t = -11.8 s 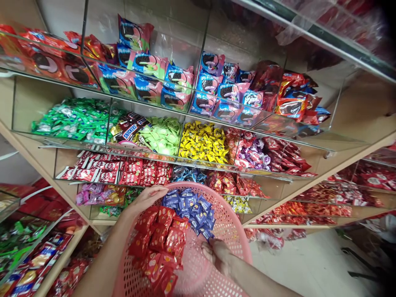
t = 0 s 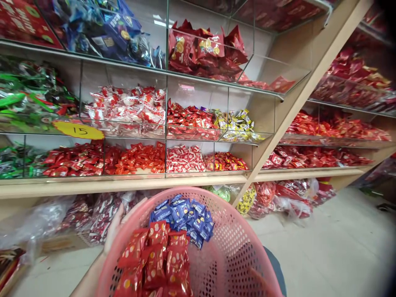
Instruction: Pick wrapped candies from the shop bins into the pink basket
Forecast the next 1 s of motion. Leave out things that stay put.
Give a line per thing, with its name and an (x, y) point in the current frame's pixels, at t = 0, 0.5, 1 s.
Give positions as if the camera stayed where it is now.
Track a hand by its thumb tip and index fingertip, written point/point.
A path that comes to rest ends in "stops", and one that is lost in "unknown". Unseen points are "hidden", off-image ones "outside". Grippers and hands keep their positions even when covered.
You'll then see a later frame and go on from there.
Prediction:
pink plastic basket: (189, 256) (183, 237) (188, 232)
left hand: (126, 206)/(148, 199) (99, 244)/(111, 230) (98, 251)/(108, 233)

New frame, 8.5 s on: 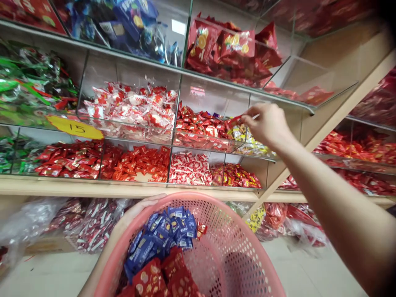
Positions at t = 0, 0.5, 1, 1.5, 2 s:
pink plastic basket: (191, 257) (190, 269) (189, 258) (190, 246) (190, 246)
small red wrapped candy: (235, 121) (205, 235) (202, 228) stops
right hand: (245, 116)/(243, 119) (215, 228)/(212, 233) (205, 215)/(204, 218) (222, 123)/(229, 130) unknown

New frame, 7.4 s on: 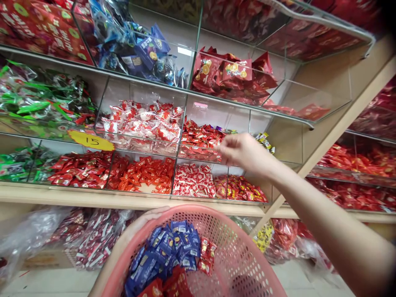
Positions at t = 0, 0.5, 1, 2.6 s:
pink plastic basket: hidden hidden (195, 280) (195, 291)
small red wrapped candy: hidden (219, 145) (214, 193) (221, 269)
right hand: (215, 151)/(221, 160) (219, 142)/(221, 146) (222, 191)/(223, 197) (231, 269)/(223, 269)

